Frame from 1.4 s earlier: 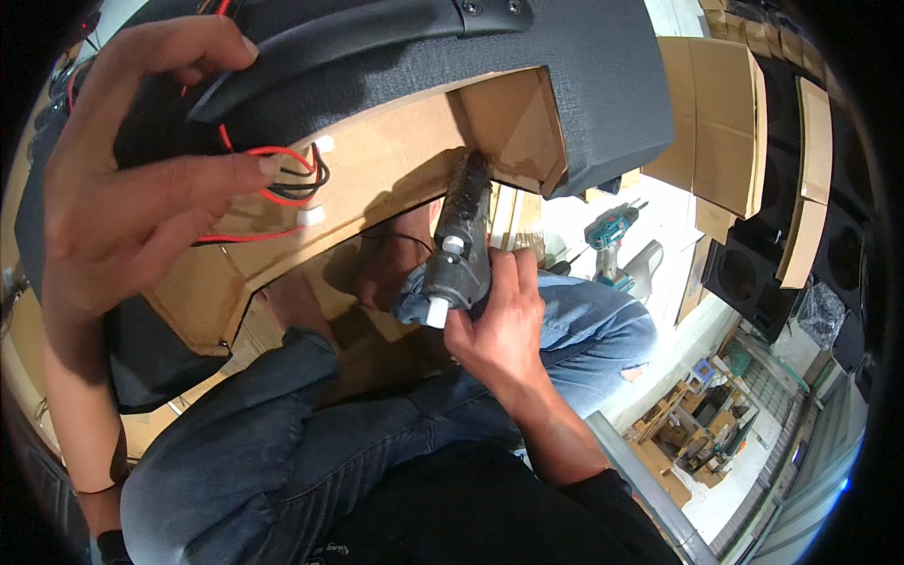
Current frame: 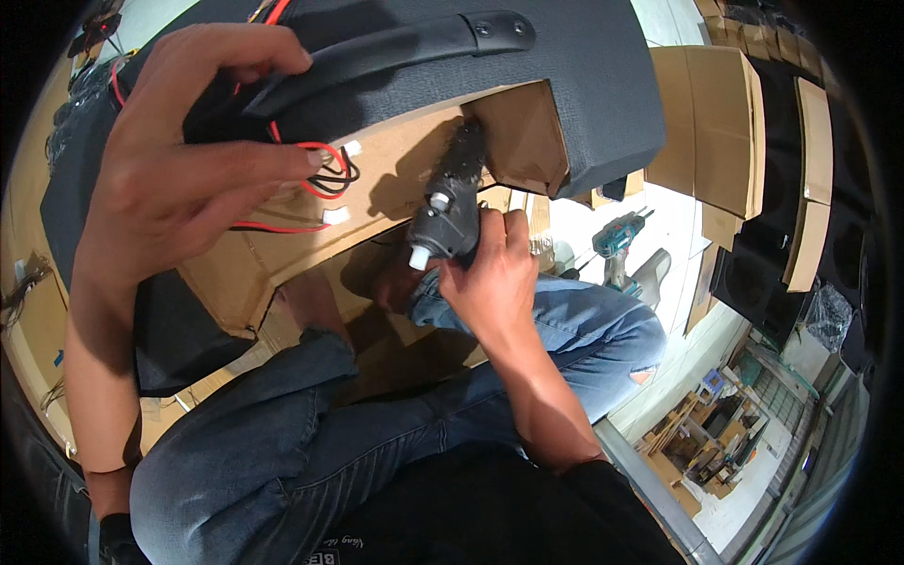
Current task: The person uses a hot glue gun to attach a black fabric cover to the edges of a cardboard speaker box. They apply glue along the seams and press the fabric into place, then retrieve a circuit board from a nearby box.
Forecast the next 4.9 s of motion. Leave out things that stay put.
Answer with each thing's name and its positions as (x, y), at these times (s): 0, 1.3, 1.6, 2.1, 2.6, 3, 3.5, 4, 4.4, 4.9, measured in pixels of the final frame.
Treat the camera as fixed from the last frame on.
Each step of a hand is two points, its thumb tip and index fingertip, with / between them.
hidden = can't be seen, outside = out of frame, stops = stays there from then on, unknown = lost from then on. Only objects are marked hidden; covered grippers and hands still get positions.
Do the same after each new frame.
black hot glue gun: (449, 201) (471, 246) (447, 279) (515, 282) (512, 280) (515, 278) (512, 277) (483, 274) (481, 285) (521, 274)
left hand: (247, 174)/(285, 149) (252, 167)/(296, 138) (247, 169)/(290, 140) (262, 164)/(298, 138) (302, 166)/(321, 148) (307, 162)/(325, 147) (301, 152)/(315, 136) (308, 156)/(326, 141) (285, 141)/(306, 130) (295, 151)/(323, 138)
right hand: (447, 251)/(479, 218) (469, 300)/(498, 266) (460, 336)/(477, 280) (487, 325)/(531, 276) (477, 327)/(524, 282) (483, 325)/(523, 284) (487, 328)/(525, 275) (483, 334)/(508, 274) (477, 336)/(498, 281) (492, 317)/(527, 276)

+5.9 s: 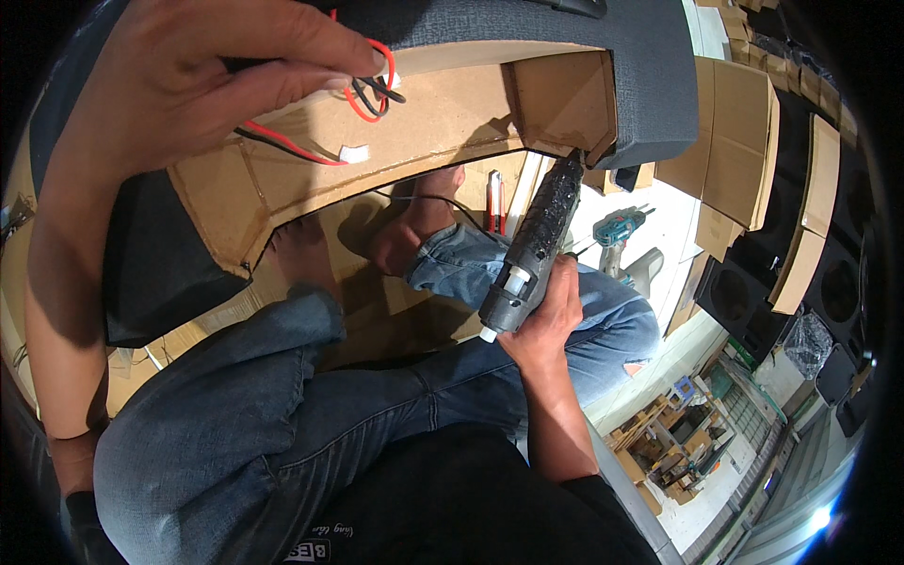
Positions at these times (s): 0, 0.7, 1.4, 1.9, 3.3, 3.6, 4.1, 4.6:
black hot glue gun: (535, 247) (517, 233) (496, 219) (518, 234) (514, 236) (521, 236) (504, 220) (497, 217)
left hand: (312, 74)/(347, 65) (300, 75)/(339, 63) (293, 71)/(333, 55) (290, 71)/(335, 52) (250, 66)/(287, 44) (253, 63)/(293, 44) (263, 63)/(298, 52) (264, 65)/(300, 45)
right hand: (506, 285)/(540, 250) (491, 283)/(525, 245) (489, 272)/(507, 236) (493, 281)/(524, 245) (489, 288)/(526, 242) (487, 284)/(530, 241) (492, 266)/(510, 235) (489, 267)/(508, 231)

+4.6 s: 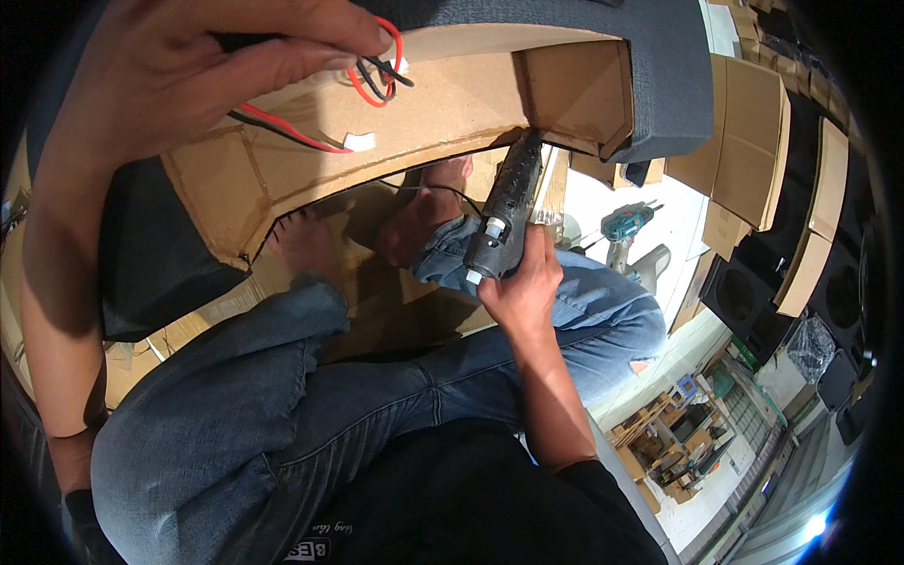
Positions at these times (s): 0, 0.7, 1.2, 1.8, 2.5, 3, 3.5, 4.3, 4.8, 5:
black hot glue gun: (506, 209) (517, 217) (524, 223) (536, 231) (538, 234) (550, 251) (545, 243) (550, 233) (542, 242) (547, 234)
left hand: (268, 49)/(305, 29) (263, 47)/(298, 27) (261, 43)/(299, 20) (250, 39)/(296, 14) (365, 44)/(397, 29) (256, 52)/(298, 21) (273, 52)/(321, 24) (276, 50)/(325, 26) (292, 56)/(340, 32) (294, 58)/(339, 32)
right hand: (497, 260)/(517, 224) (499, 262)/(521, 239) (494, 277)/(533, 228) (500, 276)/(539, 238) (501, 287)/(538, 239) (511, 271)/(545, 256) (515, 270)/(543, 248) (515, 257)/(551, 233) (496, 270)/(541, 245) (512, 261)/(544, 240)

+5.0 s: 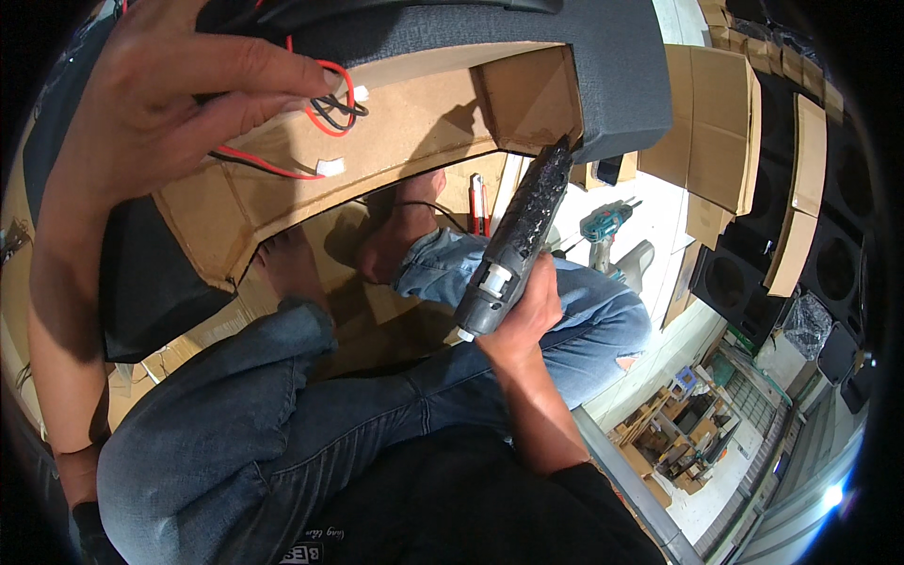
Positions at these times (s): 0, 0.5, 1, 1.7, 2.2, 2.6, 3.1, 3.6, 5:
black hot glue gun: (517, 240) (537, 240) (554, 229) (545, 174) (446, 218) (469, 259) (455, 274) (517, 240) (450, 148)
looped red and black wire bundle: (332, 99) (333, 98) (329, 99) (324, 97) (331, 101) (326, 111) (352, 98) (343, 103) (338, 101)
left hand: (261, 97)/(297, 71) (280, 98)/(306, 73) (319, 102)/(333, 71) (280, 98)/(323, 72) (278, 103)/(307, 77) (318, 88)/(326, 70) (373, 61)/(385, 48) (348, 65)/(365, 50) (241, 105)/(302, 76)
right hand: (486, 269)/(515, 246) (499, 276)/(528, 259) (510, 273)/(546, 257) (509, 230)/(535, 218) (472, 288)/(481, 217) (486, 320)/(485, 250) (451, 316)/(459, 263) (477, 280)/(501, 243) (461, 213)/(486, 163)

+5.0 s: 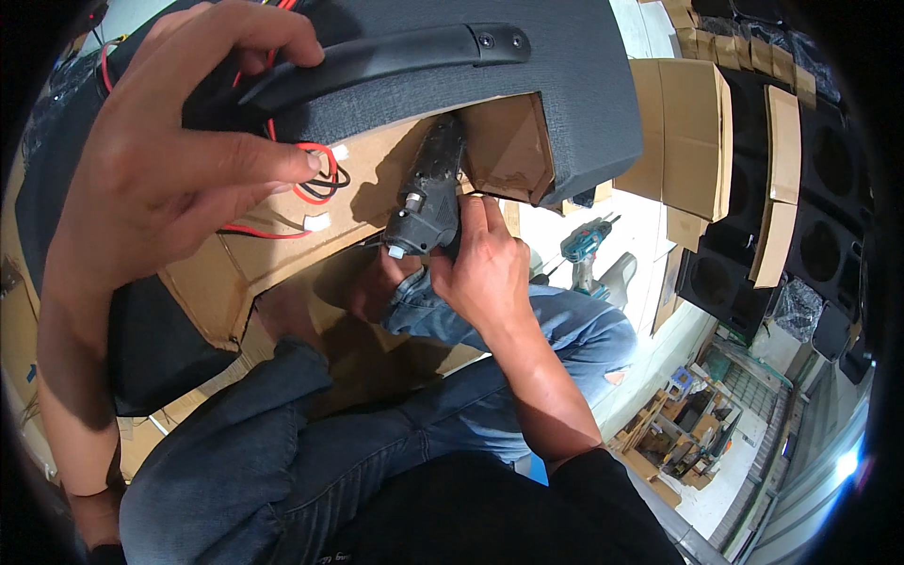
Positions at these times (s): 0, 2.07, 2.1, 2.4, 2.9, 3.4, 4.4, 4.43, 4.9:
black hot glue gun: (428, 191) (481, 203) (479, 201) (439, 192) (366, 244) (412, 187) stops
left hand: (227, 177)/(282, 150) (237, 163)/(277, 136) (238, 163)/(277, 137) (225, 158)/(271, 133) (221, 166)/(265, 134) (209, 163)/(254, 122) (221, 170)/(270, 126) stops
right hand: (442, 254)/(463, 203) (473, 269)/(504, 210) (472, 269)/(504, 211) (452, 257)/(472, 205) (405, 297)/(418, 251) (433, 245)/(457, 213) stops

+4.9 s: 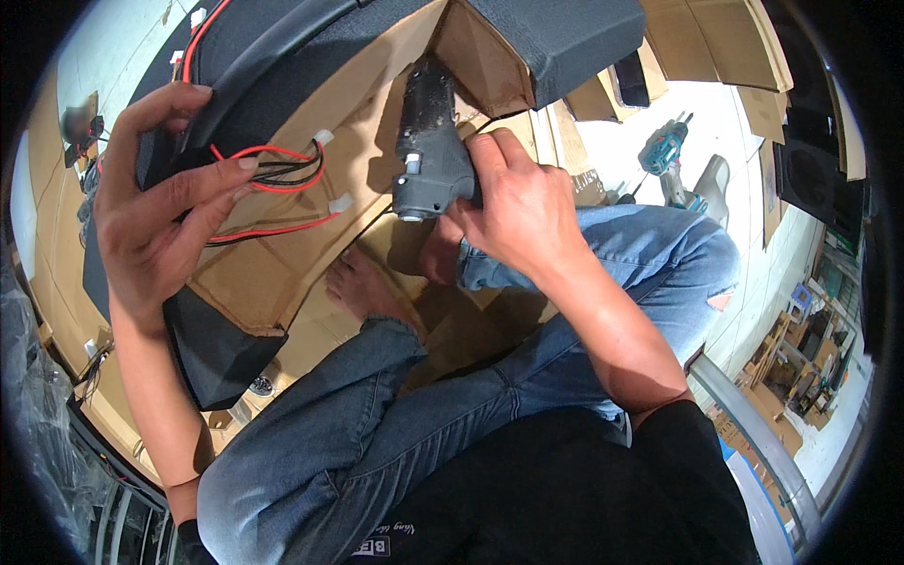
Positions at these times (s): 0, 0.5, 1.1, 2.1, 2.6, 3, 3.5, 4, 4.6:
black hot glue gun: (428, 144) (430, 223) (485, 223) (522, 219) (488, 230) (370, 248) (338, 252) (445, 169) (352, 259)
looped red and black wire bundle: (282, 167) (284, 169) (265, 175) (268, 181) (268, 181) (269, 173) (276, 167) (261, 178) (267, 176)
red and black lead with white connector: (275, 232) (275, 232) (275, 232) (345, 302) (308, 322) stops
left hand: (222, 195)/(237, 152) (223, 182)/(238, 148) (224, 178)/(210, 153) (353, 408)/(358, 363) (225, 259)/(215, 205) (241, 168)/(249, 150) (251, 168)/(256, 140) (246, 178)/(248, 156) (246, 173)/(246, 155)
right hand: (469, 196)/(480, 153) (471, 268)/(460, 211) (466, 302)/(454, 254) (509, 296)/(484, 251) (483, 303)/(471, 250) (444, 258)/(374, 218) (402, 247)/(358, 218) (511, 199)/(472, 151) (423, 264)/(366, 230)

